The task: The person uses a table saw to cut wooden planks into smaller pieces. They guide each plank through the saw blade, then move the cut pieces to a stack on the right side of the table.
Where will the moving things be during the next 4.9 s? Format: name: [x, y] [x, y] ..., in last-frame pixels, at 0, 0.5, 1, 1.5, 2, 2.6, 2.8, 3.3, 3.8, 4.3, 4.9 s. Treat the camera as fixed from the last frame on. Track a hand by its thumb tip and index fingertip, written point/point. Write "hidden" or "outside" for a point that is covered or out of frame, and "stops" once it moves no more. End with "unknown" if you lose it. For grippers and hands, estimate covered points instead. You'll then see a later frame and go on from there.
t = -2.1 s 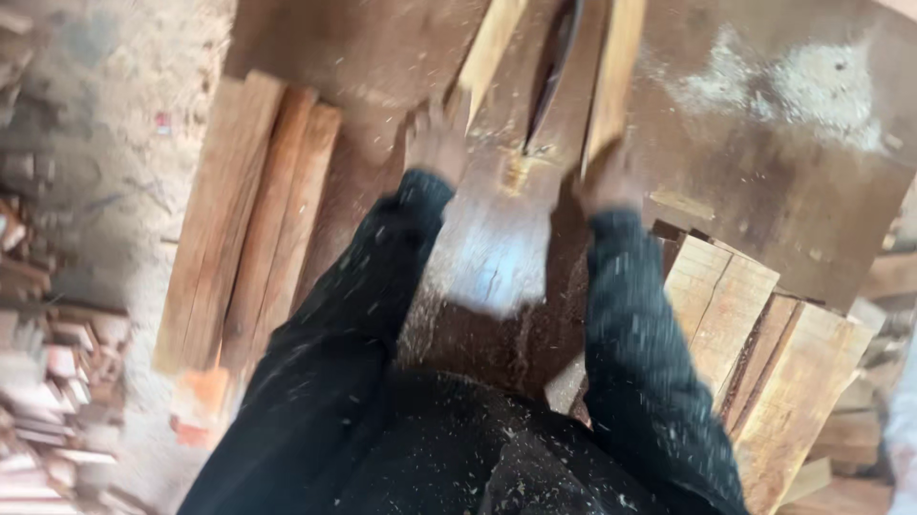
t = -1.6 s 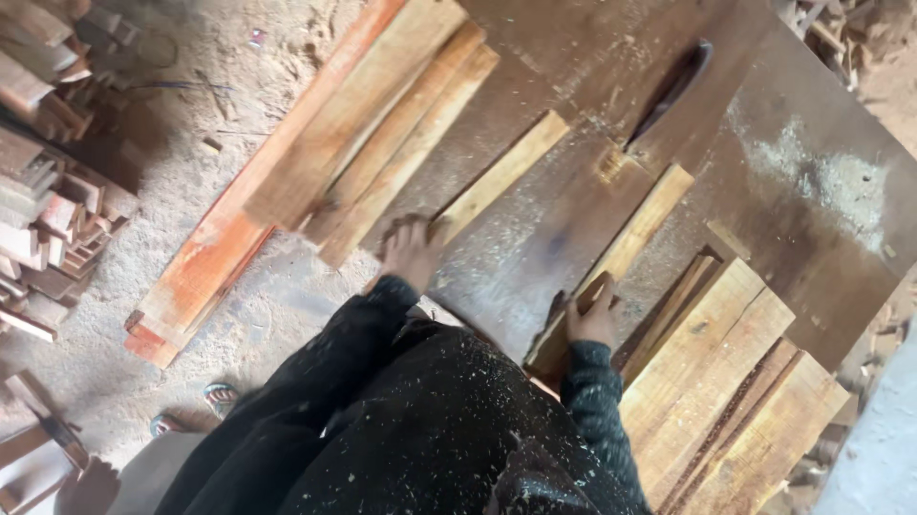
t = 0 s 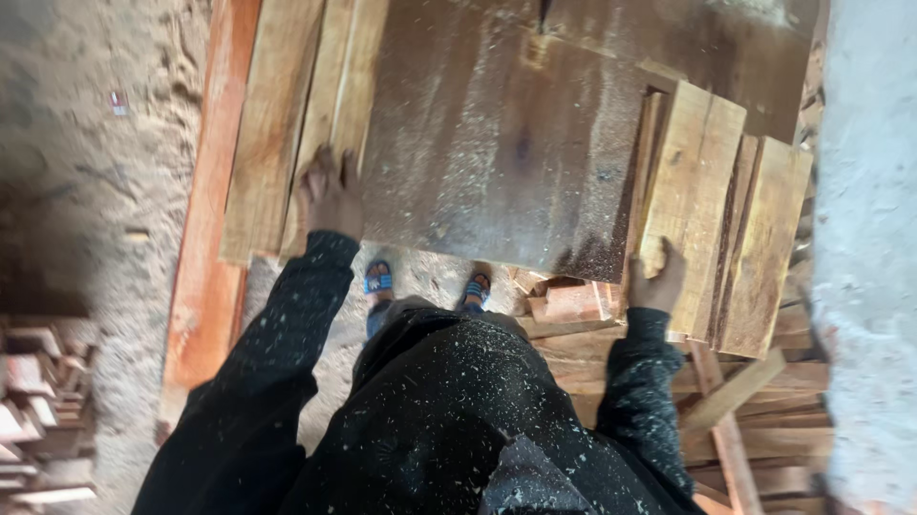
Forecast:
narrow pale wood strip: [358, 93] [370, 95] [360, 89] [342, 124] stops
wide cracked plank: [691, 207] [691, 207] [678, 195] [654, 219] [569, 206] [501, 182] [501, 185] [507, 164] [508, 154] [516, 103] [519, 56]
left hand: [348, 183]/[343, 144] [366, 199]/[358, 163] [357, 181]/[350, 149] [536, 269]/[527, 236] [519, 315]/[499, 254] [461, 311]/[465, 253] [459, 314]/[465, 254] [461, 290]/[463, 226] [466, 279]/[467, 214] [472, 227]/[476, 158] [477, 166]/[484, 115]
right hand: [634, 258]/[663, 240] [617, 276]/[667, 249] [648, 253]/[703, 243] [683, 265]/[695, 278] [595, 261]/[585, 272] [506, 303]/[526, 248] [507, 323]/[520, 262] [513, 300]/[536, 241] [517, 287]/[538, 226] [523, 235]/[545, 173] [531, 184]/[550, 116]

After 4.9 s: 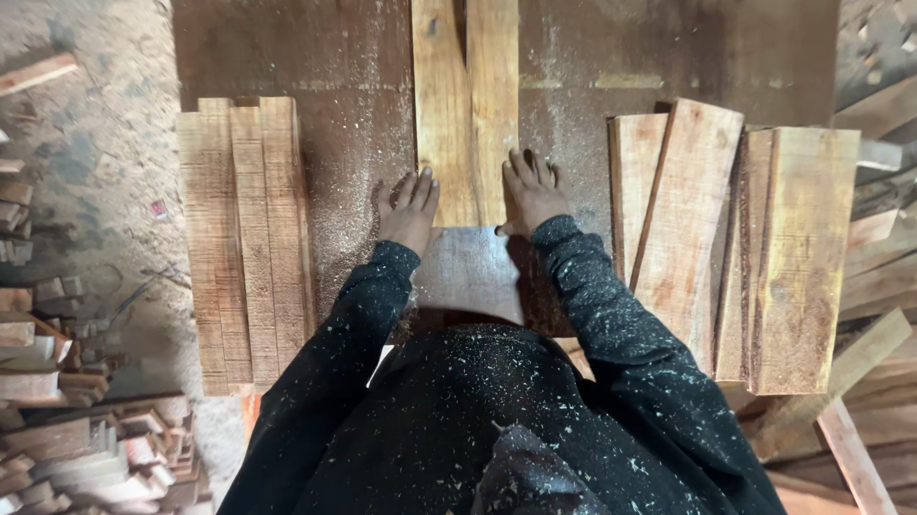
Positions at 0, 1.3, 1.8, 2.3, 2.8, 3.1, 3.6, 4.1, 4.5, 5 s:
yellowish wood slat: hidden outside [531, 6] [535, 205] [481, 213] [490, 216] [490, 206] [484, 142] [479, 121] [476, 101]
wood slat with dark knot: hidden [408, 5] [385, 21] [365, 164] [368, 178] stops
left hand: [441, 230]/[435, 176] [395, 89]/[375, 33] [406, 157]/[357, 104] [422, 293]/[382, 247] [475, 344]/[475, 289] [477, 346]/[473, 286] [477, 343]/[474, 279] [466, 284]/[466, 221] [467, 259]/[466, 207] [463, 228]/[461, 176]
right hand: [503, 239]/[508, 159] [531, 90]/[531, 17] [516, 153]/[564, 98] [503, 287]/[542, 234] [495, 346]/[509, 279] [516, 347]/[509, 283] [514, 341]/[510, 273] [506, 281]/[502, 210] [503, 261]/[500, 192] [504, 218]/[492, 151]

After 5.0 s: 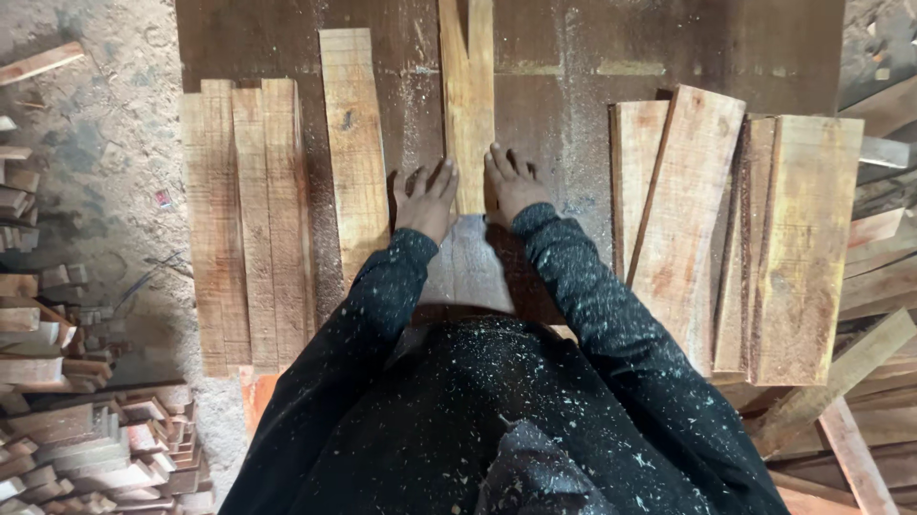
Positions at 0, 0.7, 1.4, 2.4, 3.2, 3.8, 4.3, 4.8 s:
yellowish wood slat: [468, 93] [464, 72] [461, 50] outside [284, 210] [239, 229] [236, 282] [236, 282]
wood slat with dark knot: [355, 154] [355, 154] [355, 154] [355, 154] [355, 154] [355, 154] [416, 189] [494, 257]
thin wood offcut: hidden hidden hidden outside [493, 215] hidden hidden hidden
left hand: [456, 219]/[455, 168] [447, 178]/[450, 128] [440, 152]/[446, 103] [425, 112]/[394, 61] [345, 296]/[320, 263] [294, 292]/[244, 263] [324, 289]/[271, 252] [467, 405]/[476, 339]
right hand: [497, 210]/[485, 142] [484, 185]/[485, 112] [486, 156]/[484, 90] [528, 118]/[549, 72] [513, 276]/[514, 241] [351, 396]/[344, 366] [395, 295]/[428, 235] [474, 352]/[507, 302]

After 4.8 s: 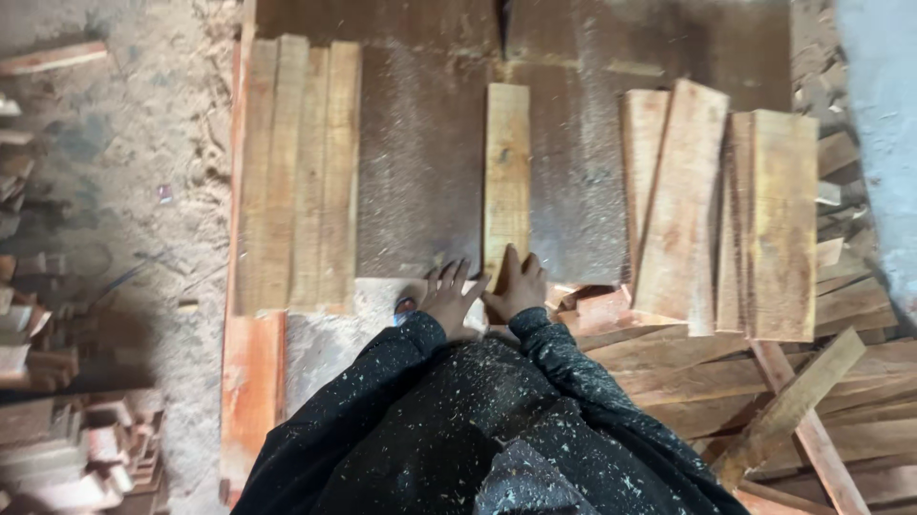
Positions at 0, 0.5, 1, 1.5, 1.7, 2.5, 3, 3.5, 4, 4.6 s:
wood slat with dark knot: [507, 193] [503, 196] [504, 182] [498, 122] [501, 124] [496, 80] [496, 58] [493, 45] [483, 27] [428, 17]
left hand: [479, 335]/[488, 272] [483, 322]/[483, 264] [481, 307]/[481, 250] [478, 254]/[474, 201] [475, 251]/[477, 213] [464, 177]/[472, 141] [465, 146]/[469, 110] [465, 132]/[466, 93] [452, 95]/[452, 64] [410, 96]/[395, 63]
right hand: [485, 291]/[516, 241] [511, 323]/[515, 259] [514, 309]/[517, 244] [508, 254]/[509, 196] [507, 242]/[508, 205] [508, 171]/[502, 134] [507, 138]/[502, 100] [501, 132]/[498, 89] [489, 101]/[494, 56] [530, 100]/[546, 56]

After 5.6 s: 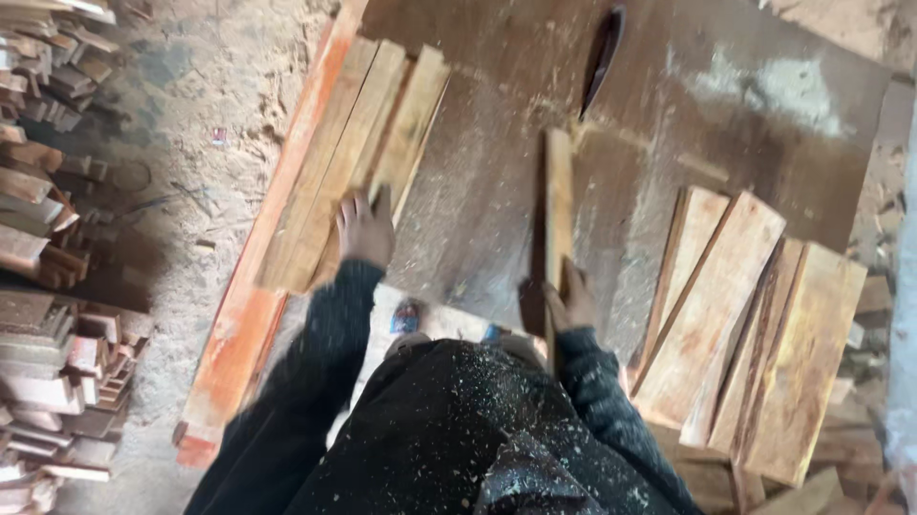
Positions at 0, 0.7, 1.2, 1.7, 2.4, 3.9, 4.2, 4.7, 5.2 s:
wood slat with dark knot: [405, 136] [390, 162] [369, 169] stops
pinkish wooden plank: [708, 308] [708, 308] [727, 309] [628, 286] [535, 263] [547, 235] [560, 200] [571, 167] [576, 147]
left hand: [383, 213]/[383, 182] [361, 238]/[326, 202] [358, 243]/[317, 212] [526, 387]/[536, 340] [481, 383]/[499, 331] [492, 350]/[505, 292] [508, 316]/[520, 252] [509, 275]/[522, 234] [513, 222]/[531, 192]
right hand: [547, 282]/[569, 253] [456, 299]/[453, 267] [659, 377]/[724, 372] [570, 368]/[628, 352] [516, 398]/[537, 325] [532, 365]/[556, 300] [542, 326]/[565, 261] [544, 283]/[567, 243] [565, 244]/[577, 201]

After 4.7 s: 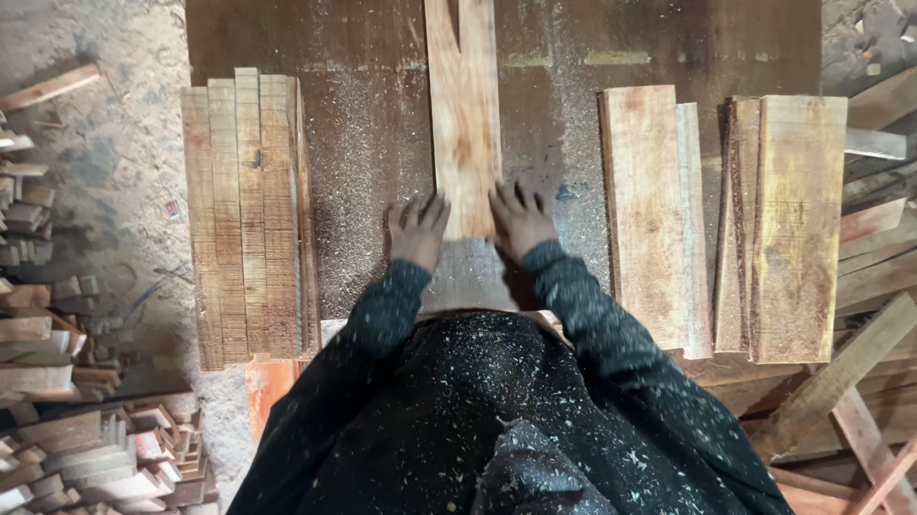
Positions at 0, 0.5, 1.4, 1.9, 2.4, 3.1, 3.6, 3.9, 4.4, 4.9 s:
pinkish wooden plank: [464, 107] [458, 62] outside outside [337, 252] [97, 455] [266, 297] [329, 286] [437, 437] [437, 437]
pinkish wood strip: hidden hidden hidden outside [533, 189] [401, 243] hidden hidden hidden hidden
pale wooden plank: [645, 215] [645, 215] [645, 215] [645, 215] [645, 215] [645, 215] [645, 215] [645, 215] [651, 226] [663, 250]
left hand: [448, 245]/[444, 199] [431, 190]/[435, 151] [416, 106]/[421, 70] [385, 87]/[356, 54] [404, 303]/[370, 265] [270, 343]/[234, 319] [330, 300]/[267, 264] [327, 312]/[269, 272] [464, 342]/[442, 307] [506, 372]/[497, 330]
right hand: [486, 239]/[493, 189] [492, 190]/[485, 140] [471, 108]/[466, 49] [488, 72]/[523, 22] [541, 310]/[568, 247] [411, 300]/[432, 253] [523, 334]/[514, 328] [668, 344]/[731, 314] [643, 326]/[695, 273] [670, 361]/[715, 309]

